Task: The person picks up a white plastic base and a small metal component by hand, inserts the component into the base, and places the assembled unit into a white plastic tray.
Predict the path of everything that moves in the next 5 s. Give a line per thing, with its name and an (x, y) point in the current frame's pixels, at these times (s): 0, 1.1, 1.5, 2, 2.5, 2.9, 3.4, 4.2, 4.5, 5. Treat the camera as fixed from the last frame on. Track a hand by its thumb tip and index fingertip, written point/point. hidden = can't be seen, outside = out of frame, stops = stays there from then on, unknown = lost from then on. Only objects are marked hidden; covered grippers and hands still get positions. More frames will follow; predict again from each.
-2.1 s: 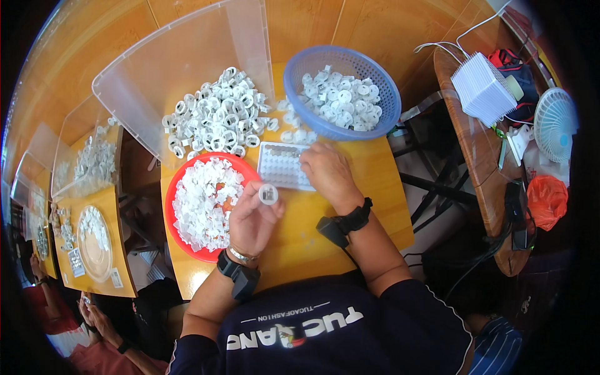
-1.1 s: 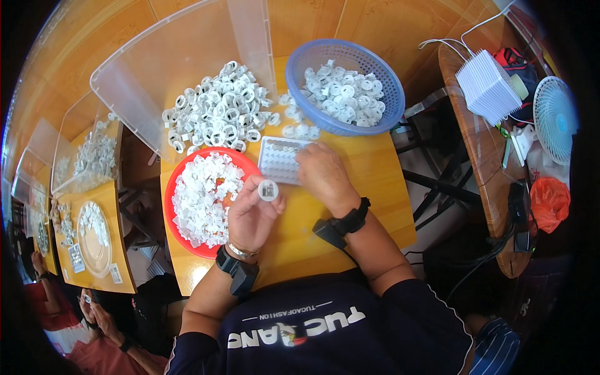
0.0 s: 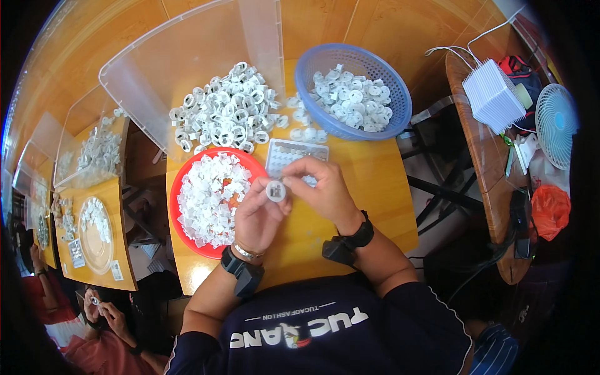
round white plastic base: (276, 191) (278, 193) (279, 194) (277, 191) (278, 192) (279, 192) (276, 192) (271, 191) (272, 193) (304, 207)
small metal button cell: (282, 178) (277, 188) (277, 189) (278, 191) (278, 191) (278, 192) (276, 191) hidden hidden hidden
right hand: (287, 181)/(286, 174) (288, 190)/(288, 187) (291, 193)/(289, 192) (283, 191)/(283, 190) (284, 188)/(284, 190) (282, 188)/(283, 191) (279, 192)/(283, 191) (274, 187)/(272, 187) (275, 185)/(273, 187) (299, 193)/(294, 186)

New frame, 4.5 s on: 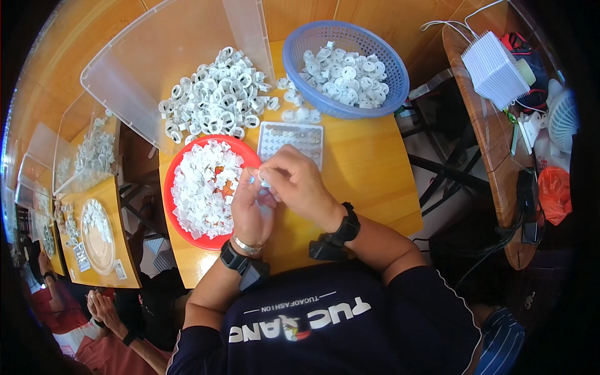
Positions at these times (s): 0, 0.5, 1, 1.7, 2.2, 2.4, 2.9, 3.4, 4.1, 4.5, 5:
round white plastic base: (264, 180) (298, 193) (323, 220) (319, 217) (314, 215) (322, 222) (329, 232) (329, 231) (272, 189) (261, 181) (255, 183)
small white plastic cover: hidden hidden hidden hidden hidden hidden hidden hidden (284, 152) (273, 167) (271, 171)
left hand: (254, 176)/(261, 176) (286, 191)/(290, 187) (317, 223)/(323, 213) (312, 218)/(319, 210) (306, 216)/(312, 208) (313, 221)/(320, 215) (326, 233)/(331, 230) (327, 232)/(331, 230) (263, 192)/(276, 186) (246, 180)/(260, 177) (240, 182)/(248, 177)
right hand: (267, 171)/(266, 174) (292, 179)/(286, 171) (264, 220)/(256, 207) (248, 211)/(250, 199) (238, 174)/(238, 167) (233, 180)/(234, 174) (235, 198)/(234, 187) (230, 185)/(230, 182) (288, 154)/(284, 149) (284, 173)/(275, 161) (283, 177)/(273, 164)

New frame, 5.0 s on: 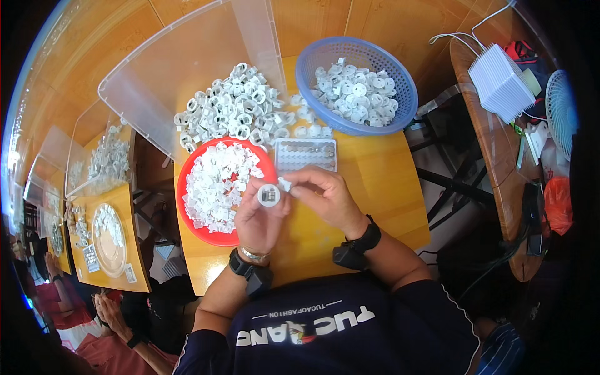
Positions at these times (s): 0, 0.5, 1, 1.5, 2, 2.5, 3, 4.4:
round white plastic base: (269, 196) (286, 201) (286, 196) (289, 196) (287, 197) (286, 198) (288, 197) (285, 192)
left hand: (255, 194)/(262, 190) (272, 196)/(284, 194) (274, 193)/(285, 191) (276, 193)/(287, 189) (275, 192)/(287, 188) (276, 193)/(286, 190) (280, 196)/(286, 189) (285, 197)/(289, 184)
right hand: (296, 190)/(287, 178) (297, 192)/(291, 184) (299, 185)/(297, 184) (296, 191)/(294, 193) (295, 193)/(295, 193) (293, 195)/(294, 194) (291, 193)/(294, 191) (292, 195)/(292, 187)

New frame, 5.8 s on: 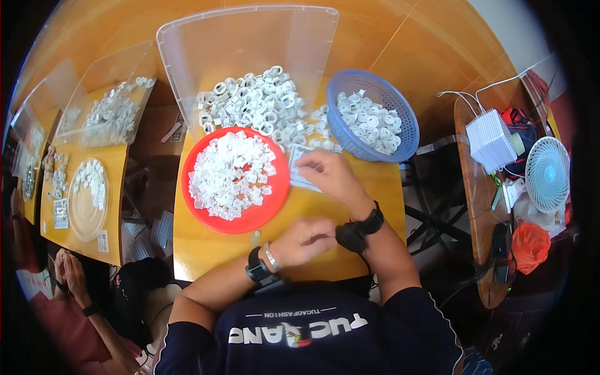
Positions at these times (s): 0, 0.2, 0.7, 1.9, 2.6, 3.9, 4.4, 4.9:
round white plastic base: hidden hidden hidden (294, 190) (298, 195) (331, 210) (331, 220) (323, 219)
left hand: (329, 239)/(333, 237) (330, 236)/(331, 236) (319, 216)/(322, 216) (285, 185)/(295, 182) (289, 188)/(295, 185) (327, 210)/(332, 204) (324, 220)/(333, 212) (312, 217)/(323, 210)
right hand: (307, 165)/(305, 160) (307, 159)/(307, 155) (299, 130)/(301, 121) (299, 201)/(306, 185) (295, 207)/(301, 185) (328, 226)/(335, 198) (306, 233)/(303, 223) (282, 236)/(278, 225)

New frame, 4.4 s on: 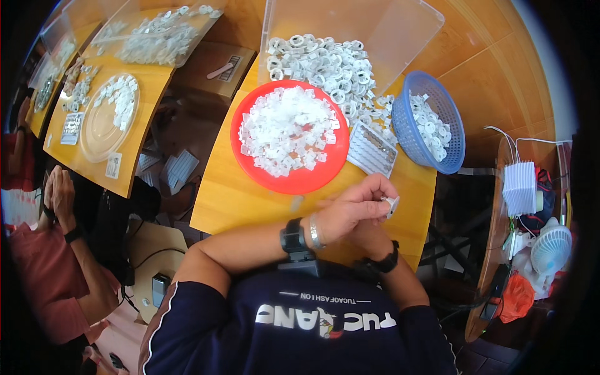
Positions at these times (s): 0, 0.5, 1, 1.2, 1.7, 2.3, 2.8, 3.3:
round white plastic base: (391, 206) (386, 204) (357, 170) (355, 171) (356, 183) (360, 186) (360, 188) (358, 173)
left hand: (387, 205)/(393, 200) (379, 198)/(386, 195) (351, 159)/(357, 165) (348, 162)/(356, 165) (352, 172)/(356, 176) (356, 177)/(358, 181) (358, 178)/(359, 183) (351, 164)/(356, 168)
right hand: (344, 213)/(344, 202) (321, 209)/(321, 196) (341, 200)/(343, 195) (364, 185)/(365, 180) (369, 188)/(375, 185) (364, 191)/(370, 190) (387, 177)/(387, 176) (386, 164)/(386, 166)

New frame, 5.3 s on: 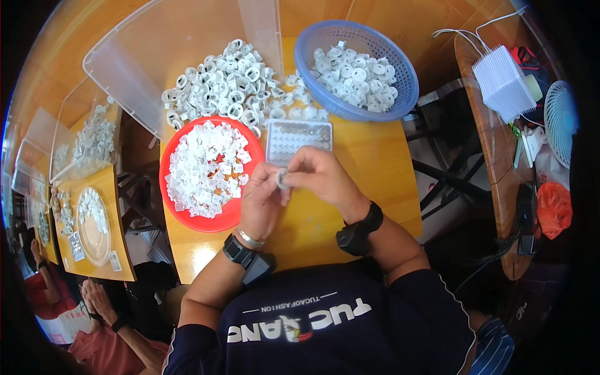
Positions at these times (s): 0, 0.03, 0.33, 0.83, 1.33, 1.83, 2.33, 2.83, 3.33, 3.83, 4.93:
round white plastic base: (282, 178) (283, 179) (282, 178) (281, 179) (279, 179) (278, 183) (277, 179) (310, 203) (299, 200) (298, 203) (260, 170)
left hand: (272, 174)/(280, 175) (273, 174)/(280, 175) (274, 172)/(283, 173) (274, 173)/(281, 174) (271, 173)/(277, 175) (270, 175)/(277, 177) (267, 174)/(275, 176) (296, 192)/(306, 193) (288, 191)/(302, 191) (284, 192)/(298, 192) (248, 168)/(257, 166)
right hand: (286, 177)/(292, 174) (286, 177)/(292, 174) (287, 175)/(291, 173) (288, 179)/(285, 172) (280, 180)/(274, 174) (277, 173)/(277, 176) (278, 174)/(274, 174) (295, 155)/(291, 152) (256, 155)/(249, 149) (249, 158)/(249, 154) (283, 160)/(280, 154)

